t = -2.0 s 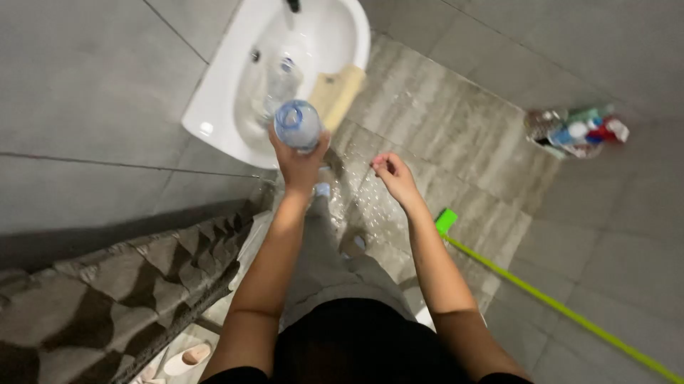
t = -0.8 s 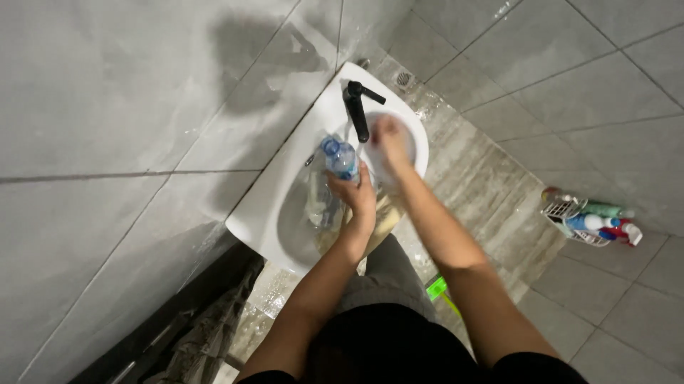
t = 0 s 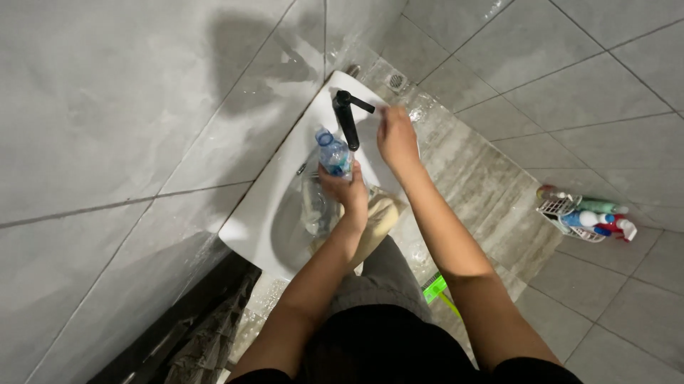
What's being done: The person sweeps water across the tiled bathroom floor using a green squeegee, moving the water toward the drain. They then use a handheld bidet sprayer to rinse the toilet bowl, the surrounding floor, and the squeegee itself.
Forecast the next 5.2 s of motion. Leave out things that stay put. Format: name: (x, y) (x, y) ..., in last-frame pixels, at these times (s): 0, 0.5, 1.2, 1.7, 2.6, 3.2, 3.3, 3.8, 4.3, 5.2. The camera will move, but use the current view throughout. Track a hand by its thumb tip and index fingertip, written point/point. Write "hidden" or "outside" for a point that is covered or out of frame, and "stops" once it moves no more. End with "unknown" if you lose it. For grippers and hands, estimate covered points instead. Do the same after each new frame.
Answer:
clear plastic water bottle with blue label: (336, 159) (334, 156) (384, 163) stops
green squeegee with long green and yellow handle: (449, 304) (449, 304) (449, 304) (449, 304) outside outside outside outside outside outside
black faucet with lever handle: (346, 112) (360, 97) (360, 97) hidden hidden hidden hidden hidden hidden hidden
left hand: (357, 164)/(318, 163) (356, 156)/(310, 159) (493, 339)/(503, 310) outside outside (565, 382)/outside outside outside outside outside
right hand: (380, 122)/(381, 121) (364, 151)/(362, 128) (472, 325)/(480, 320) outside outside outside outside outside outside outside

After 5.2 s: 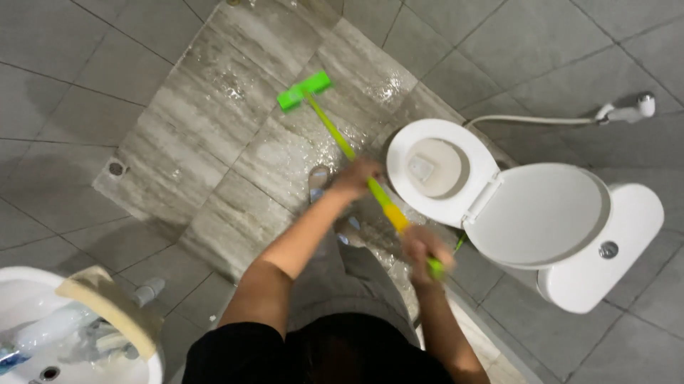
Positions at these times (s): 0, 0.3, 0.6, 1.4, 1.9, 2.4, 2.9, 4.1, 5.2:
green squeegee with long green and yellow handle: (363, 172) (322, 109) (355, 133) (324, 105) (376, 201) (374, 236) (374, 253) (168, 129) (214, 113)
left hand: (377, 176)/(376, 179) (338, 124)/(336, 120) (390, 152)/(380, 152) (346, 124)/(351, 117) (397, 200)/(397, 197) (397, 230)/(400, 229) (400, 246)/(403, 244) (238, 122)/(223, 127) (274, 119)/(264, 119)
right hand: (416, 241)/(410, 249) (368, 160)/(367, 170) (440, 189)/(436, 199) (391, 151)/(391, 160) (458, 285)/(457, 288) (447, 306)/(440, 305) (438, 309)/(447, 307) (207, 148)/(210, 160) (256, 149)/(259, 163)

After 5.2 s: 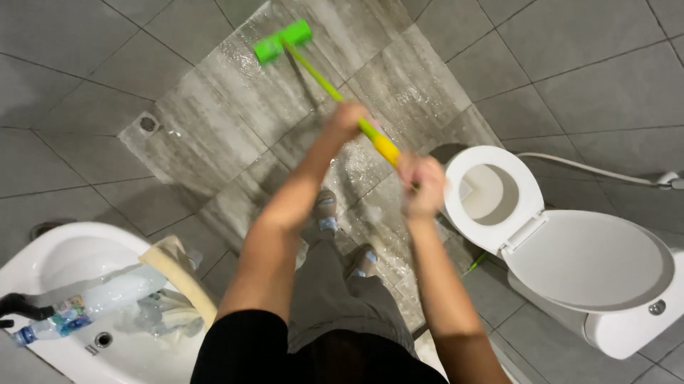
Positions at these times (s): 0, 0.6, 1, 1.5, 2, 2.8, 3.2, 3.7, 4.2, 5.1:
green squeegee with long green and yellow handle: (351, 112) (399, 207) (492, 328) (488, 308) (519, 379) (383, 245) (397, 267) (270, 180) (345, 287) (459, 330)
left hand: (378, 123)/(366, 121) (409, 202)/(401, 199) (510, 339)/(496, 333) (489, 305)/(483, 302) outside (402, 232)/(392, 233) (418, 253)/(409, 253) (296, 164)/(283, 166) (359, 259)/(353, 264) (472, 298)/(459, 301)
right hand: (428, 169)/(415, 180) (485, 287)/(472, 281) outside outside outside (473, 334)/(460, 329) outside/(507, 383) (324, 235)/(323, 240) (442, 376)/(441, 368) outside

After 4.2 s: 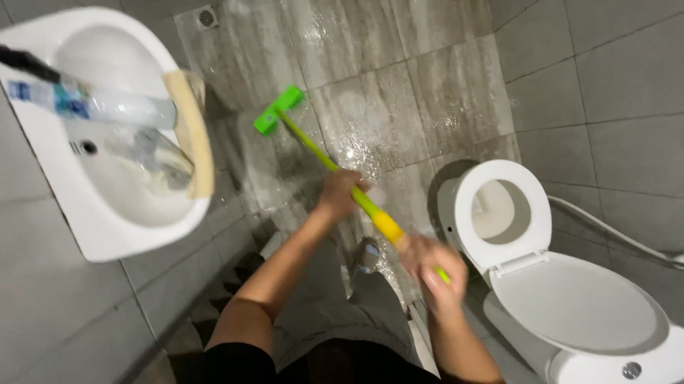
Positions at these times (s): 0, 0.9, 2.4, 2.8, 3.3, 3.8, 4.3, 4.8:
green squeegee with long green and yellow handle: (348, 186) (437, 288) (466, 146) (453, 42) (484, 203) (465, 311) outside (357, 282)
left hand: (365, 186)/(358, 188) (457, 275)/(442, 275) (476, 171)/(460, 169) (450, 69)/(441, 63) (484, 223)/(473, 216) (470, 313)/(459, 301) outside (376, 271)/(362, 267)
right hand: (428, 271)/(424, 276) outside (551, 257)/(533, 263) (490, 103)/(480, 107) (566, 322)/(548, 325) outside outside outside

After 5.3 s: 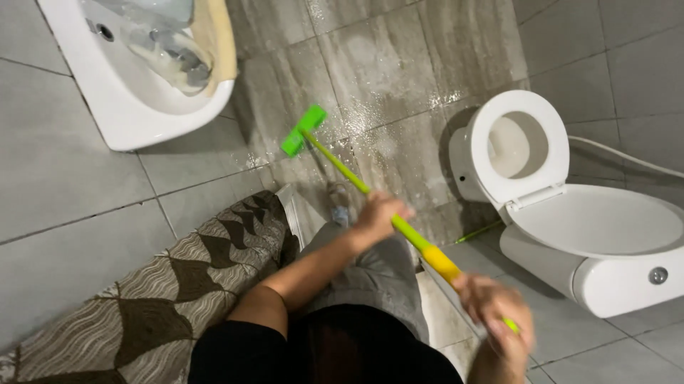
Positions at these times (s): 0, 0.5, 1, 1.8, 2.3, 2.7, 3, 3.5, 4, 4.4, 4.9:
green squeegee with long green and yellow handle: (383, 208) (344, 109) outside outside outside outside outside outside (436, 43) (358, 100) (488, 164)
left hand: (410, 212)/(401, 214) (374, 119)/(360, 124) (362, 28)/(358, 23) outside outside outside outside (362, 10)/(354, 16) (465, 51)/(444, 62) (383, 97)/(369, 105) (517, 162)/(497, 164)
right hand: (492, 322)/(488, 325) (435, 157)/(434, 171) (437, 3)/(441, 24) outside outside outside outside outside outside (475, 108)/(470, 120) outside

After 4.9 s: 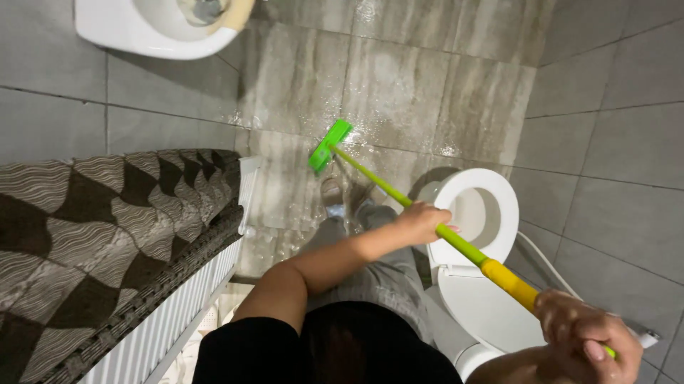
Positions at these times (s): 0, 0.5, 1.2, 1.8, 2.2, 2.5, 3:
green squeegee with long green and yellow handle: (430, 222) (460, 135) (564, 116) (647, 142) (614, 129) (625, 150) (614, 205)
left hand: (457, 232)/(441, 226) (467, 147)/(456, 140) (536, 145)/(524, 134) (585, 191)/(575, 175) (555, 162)/(557, 155) (568, 177)/(565, 163) (558, 205)/(566, 202)
right hand: (594, 345)/(577, 345) (581, 220)/(560, 227) outside/(668, 210) outside outside/(671, 217) outside/(671, 259) (676, 301)/(669, 301)

